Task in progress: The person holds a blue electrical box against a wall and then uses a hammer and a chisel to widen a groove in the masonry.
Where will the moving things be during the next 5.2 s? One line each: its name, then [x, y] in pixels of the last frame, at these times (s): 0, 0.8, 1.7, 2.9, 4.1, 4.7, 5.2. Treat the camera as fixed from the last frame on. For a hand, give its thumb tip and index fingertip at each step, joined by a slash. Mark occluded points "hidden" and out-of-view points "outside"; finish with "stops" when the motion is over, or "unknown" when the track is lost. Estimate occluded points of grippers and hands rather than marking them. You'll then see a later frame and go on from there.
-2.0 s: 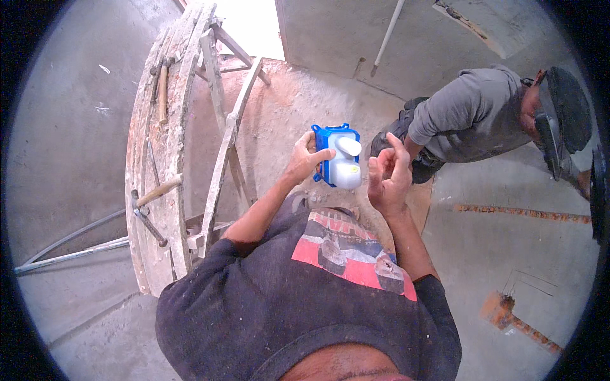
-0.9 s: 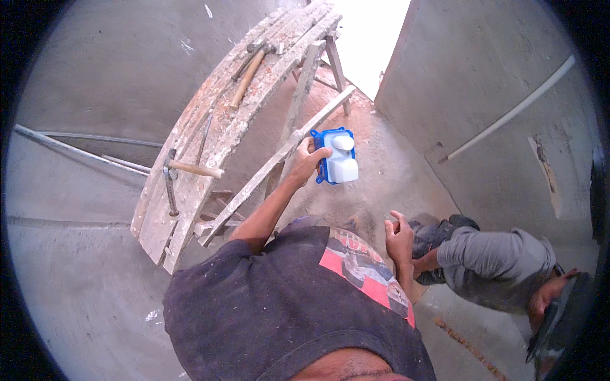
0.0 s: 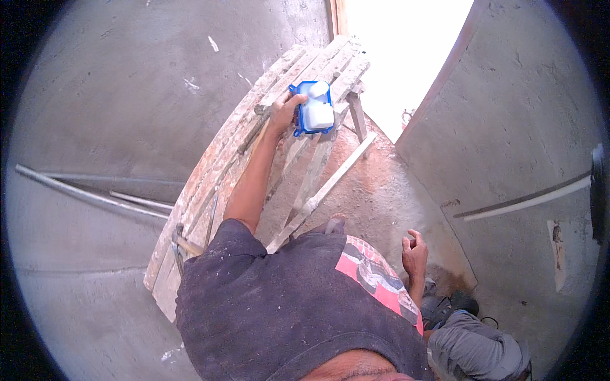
blue box with white cover: [314, 107] [305, 80] [303, 81] [303, 81] [315, 83] [393, 169] [395, 359]
left hand: [303, 98]/[303, 102] [297, 72]/[297, 80] [262, 97]/[257, 100] [282, 127]/[273, 128] [357, 89]/[349, 71] [399, 178]/[403, 172] [420, 355]/[411, 358]
right hand: [406, 240]/[411, 233] [404, 216]/[408, 210] [397, 211]/[401, 205] [392, 215]/[397, 210] [388, 247]/[393, 246] [385, 312]/[391, 307] [380, 350]/[390, 347]

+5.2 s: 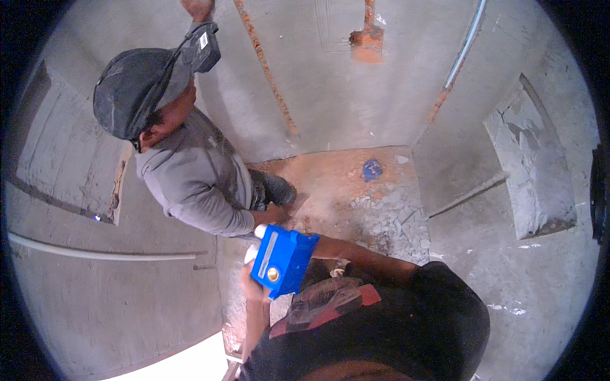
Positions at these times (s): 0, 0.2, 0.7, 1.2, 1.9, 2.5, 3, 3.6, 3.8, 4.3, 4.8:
blue box with white cover: [282, 260] [300, 229] [325, 186] [357, 104] [372, 54] [370, 53] [372, 57] [367, 55] stops
left hand: [250, 262]/[264, 254] [271, 215]/[287, 210] [318, 164]/[335, 167] [353, 102]/[365, 109] [316, 137]/[321, 142] [247, 46]/[236, 46] outside outside outside outside outside
right hand: [302, 258]/[293, 249] [318, 232]/[307, 215] [339, 197]/[336, 171] [366, 115]/[372, 104] [369, 60]/[383, 60] [367, 61]/[384, 62] [362, 63]/[379, 61] [360, 62]/[381, 57] [359, 54]/[378, 52] stops

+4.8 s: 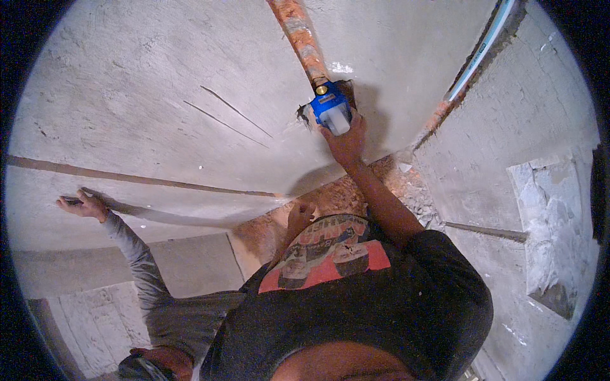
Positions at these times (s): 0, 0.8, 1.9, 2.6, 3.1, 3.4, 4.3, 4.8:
left hand: [78, 185]/[61, 195] [169, 208]/[161, 204] [316, 125]/[329, 130] [315, 104]/[331, 107] [314, 106]/[328, 115] [315, 106]/[331, 111] [313, 110]/[321, 124] [312, 108]/[322, 118]

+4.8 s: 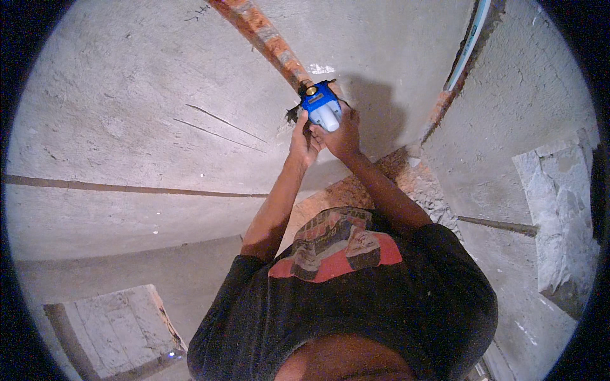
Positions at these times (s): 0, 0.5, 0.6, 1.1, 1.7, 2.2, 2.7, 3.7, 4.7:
left hand: [304, 111]/[315, 119] [302, 111]/[316, 123] [302, 112]/[317, 123] [303, 108]/[321, 111] stops
right hand: [315, 130]/[341, 101] [317, 128]/[340, 101] [318, 128]/[340, 102] [322, 129]/[335, 100] [326, 128]/[339, 98] [332, 128]/[339, 100] [341, 135]/[348, 111] [341, 135]/[343, 123] [339, 126]/[340, 120]

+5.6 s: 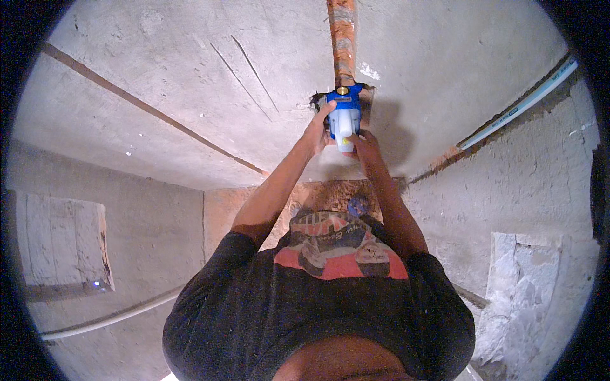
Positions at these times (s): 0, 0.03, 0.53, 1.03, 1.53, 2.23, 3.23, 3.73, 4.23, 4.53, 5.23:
blue box with white cover: [344, 114] [343, 116] [317, 162] [257, 229] [246, 349] outside outside stops
left hand: [332, 103]/[344, 110] [332, 105]/[344, 112] [301, 164]/[315, 161] [242, 249]/[255, 232] [244, 366]/[247, 349] outside outside outside outside outside outside
right hand: [348, 136]/[353, 132] [348, 138]/[353, 133] [330, 187]/[335, 174] [274, 241]/[270, 224] [259, 344]/[256, 334] [238, 368]/[236, 363] outside outside outside outside outside

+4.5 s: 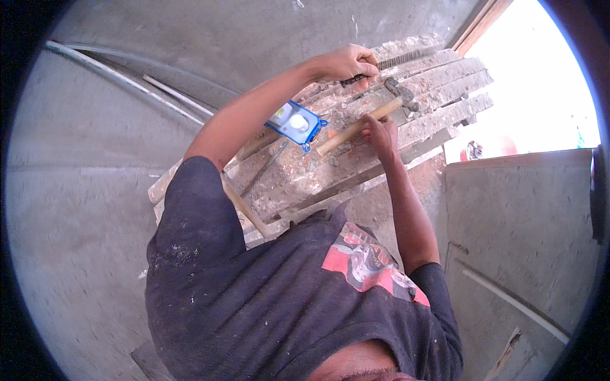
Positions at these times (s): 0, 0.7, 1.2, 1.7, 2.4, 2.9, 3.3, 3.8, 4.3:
wooden-handled hammer: [367, 121] [442, 216] [383, 298] [334, 294] [304, 345] [289, 380] outside outside outside
ribbed steel chisel: [389, 64] [434, 122] [417, 230] [416, 284] outside outside outside outside outside
left hand: [377, 73]/[375, 75] [412, 114]/[407, 122] [417, 210]/[409, 212] [418, 279]/[409, 276] outside/[343, 380] outside outside outside outside
right hand: [366, 115]/[371, 118] [425, 214]/[431, 204] [390, 282]/[385, 280] [336, 292]/[336, 290] [305, 334]/[307, 333] [295, 366]/[294, 365] [304, 369]/[299, 369] outside outside

